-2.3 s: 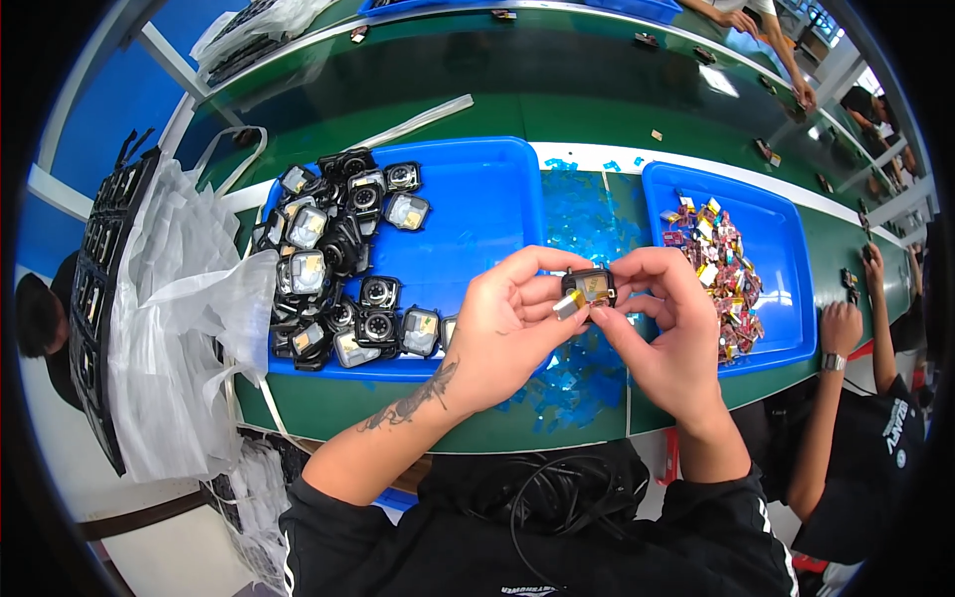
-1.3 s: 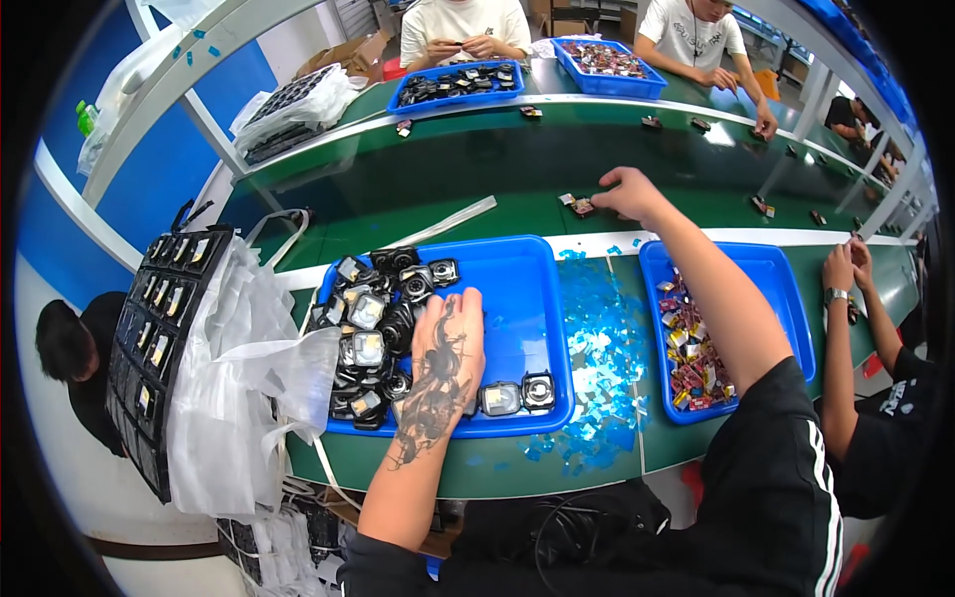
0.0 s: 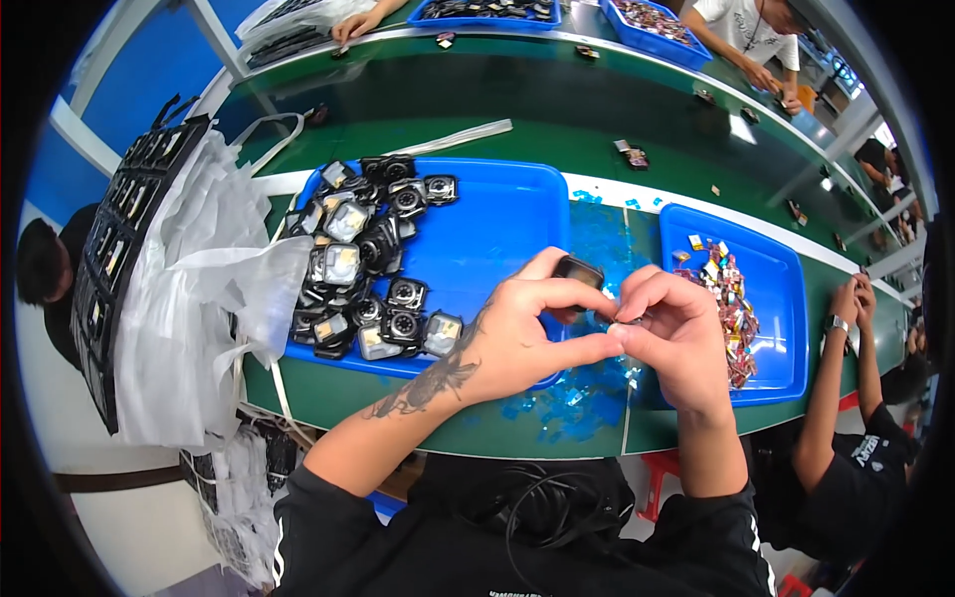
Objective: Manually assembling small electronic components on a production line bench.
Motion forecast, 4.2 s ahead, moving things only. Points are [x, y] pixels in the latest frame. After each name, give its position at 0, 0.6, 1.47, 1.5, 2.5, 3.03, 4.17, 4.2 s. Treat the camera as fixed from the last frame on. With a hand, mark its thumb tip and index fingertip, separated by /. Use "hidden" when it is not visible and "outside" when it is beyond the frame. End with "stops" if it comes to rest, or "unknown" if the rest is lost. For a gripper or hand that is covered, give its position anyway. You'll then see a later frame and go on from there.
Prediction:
black watch case: [577, 275] [584, 299] [590, 311] [586, 315] [610, 303] [612, 313] stops
red circuit board with battery: [621, 324] [614, 335] [620, 339] [616, 335] [607, 334] [598, 349] [620, 351] [622, 352]
left hand: [608, 349]/[612, 312] [595, 354]/[602, 336] [594, 342]/[608, 318] [593, 332]/[610, 302] [602, 337]/[616, 284] [590, 344]/[608, 298] [594, 350]/[619, 322] [594, 352]/[619, 324]
right hand: [613, 337]/[623, 313] [617, 329]/[623, 308] [634, 343]/[630, 321] [642, 342]/[640, 322] [612, 323]/[615, 316] [609, 325]/[650, 331] [630, 359]/[636, 343] [632, 359]/[638, 343]

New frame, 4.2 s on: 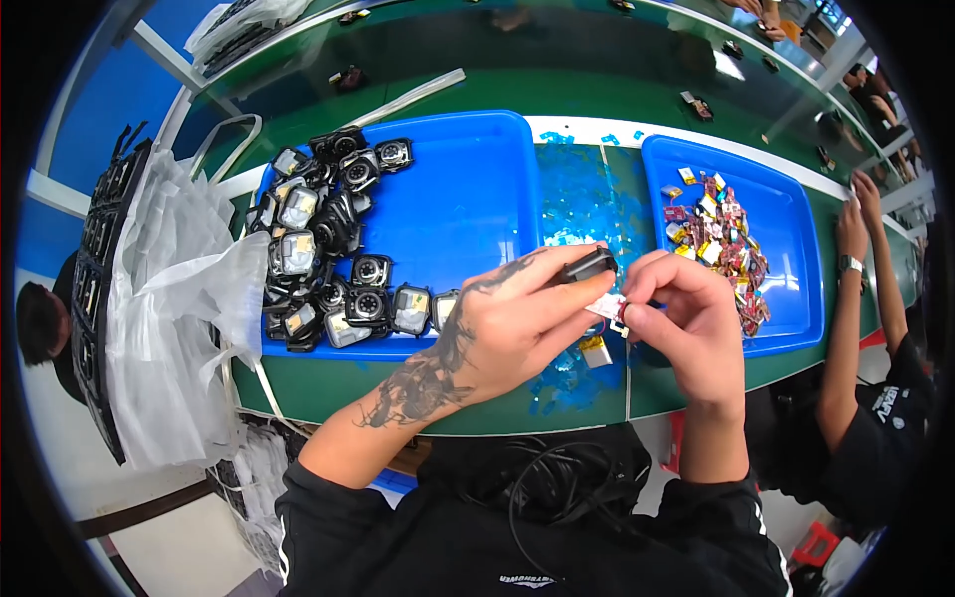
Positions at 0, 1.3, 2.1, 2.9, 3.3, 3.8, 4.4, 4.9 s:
black watch case: [589, 266] [594, 275] [597, 95] [656, 89] stops
red circuit board with battery: [609, 310] [596, 275] [592, 90] [656, 84] stops
black watch case: [367, 304] [367, 304] hidden [572, 262] [549, 247] [554, 249] [562, 247] [588, 262]
red circuit board with battery: hidden hidden hidden hidden hidden [756, 245] [601, 282] [621, 298]
left hand: [582, 311]/[606, 276] [587, 308]/[594, 250] [393, 283]/[379, 253] [576, 291]/[579, 220] [561, 253]/[568, 236] [557, 253]/[571, 217] [589, 301]/[585, 293] [599, 316]/[606, 302]
right hand: [626, 315]/[631, 297] [608, 291]/[634, 245] [602, 102]/[611, 80] [598, 279]/[584, 252] [737, 244]/[749, 246] [757, 239]/[767, 235] [611, 293]/[620, 288] [624, 301]/[622, 273]

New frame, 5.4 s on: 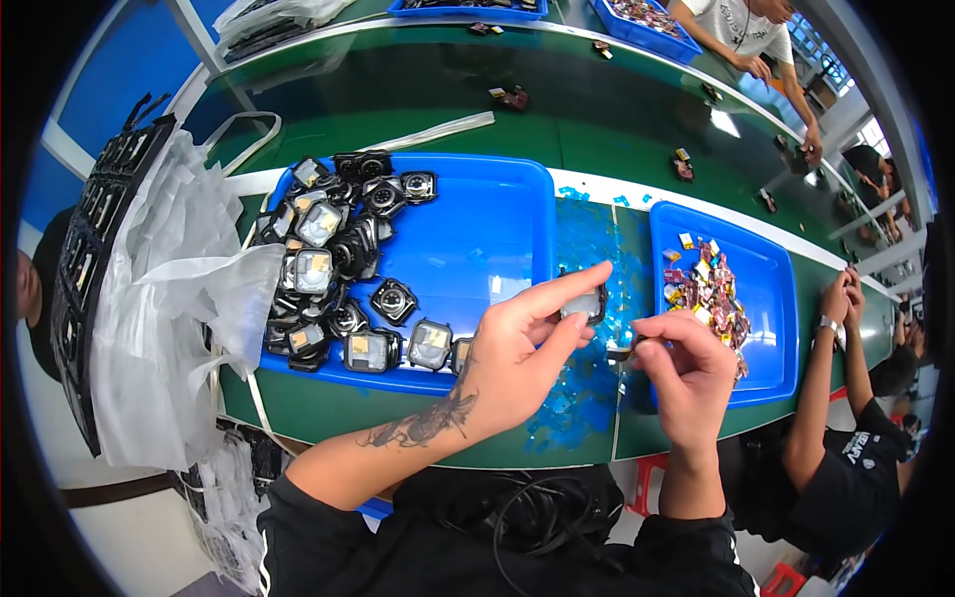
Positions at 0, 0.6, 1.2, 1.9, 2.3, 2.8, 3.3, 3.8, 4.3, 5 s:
black watch case: [583, 306] [608, 307] [608, 311] [613, 317] [606, 303] [597, 344] [606, 329] [606, 334] [599, 331] [600, 327]
red circuit board with battery: [627, 349] [607, 332] [604, 337] [604, 354] [614, 340] [616, 368] [615, 349] [612, 350] [600, 349] [594, 343]
left hand: [583, 322]/[599, 265] [590, 342]/[607, 288] [591, 350]/[610, 294] [598, 350]/[612, 295] [592, 331]/[606, 265] [588, 375]/[606, 359] [598, 361]/[626, 318] [598, 359]/[623, 315] [590, 345]/[604, 303] [586, 332]/[605, 307]
right hand: [638, 348]/[636, 330] [610, 329]/[619, 320] [607, 331]/[616, 328] [614, 324]/[643, 323] [630, 356]/[636, 329] [634, 373]/[636, 362] [619, 353]/[649, 330] [616, 348]/[648, 321] [609, 351]/[632, 307] [607, 342]/[625, 296]

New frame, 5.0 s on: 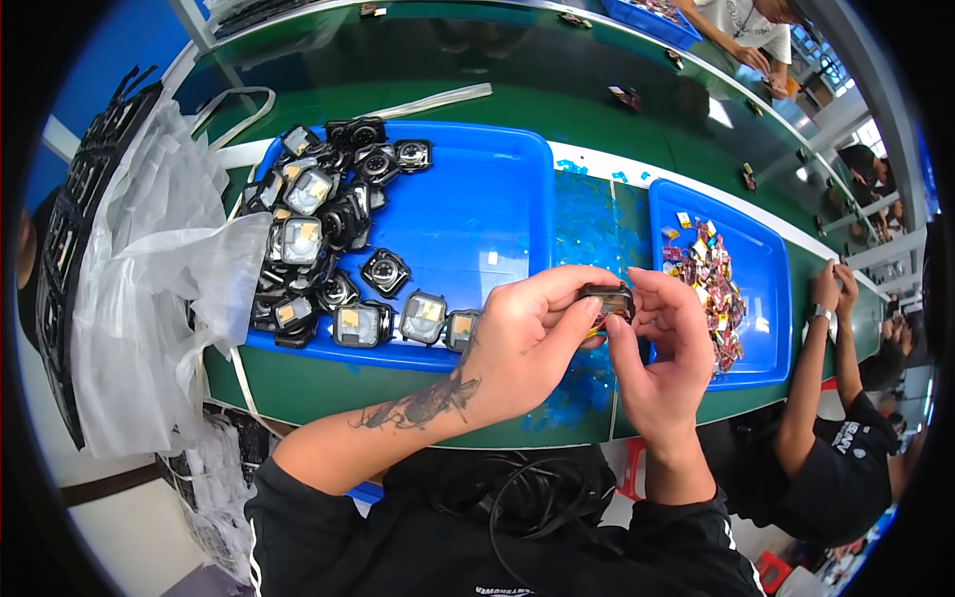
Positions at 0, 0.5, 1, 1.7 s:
black watch case: [606, 303] [602, 123] stops
red circuit board with battery: [600, 319] [592, 120] [602, 125] [602, 125]
black watch case: [385, 272] [385, 272] [423, 267] [589, 316]
left hand: [595, 306]/[613, 281] [378, 268]/[392, 229] [417, 274]/[416, 248] [579, 327]/[580, 303]
right hand: [614, 318]/[635, 271] [602, 123]/[607, 109] [641, 124]/[644, 116] [610, 317]/[623, 297]

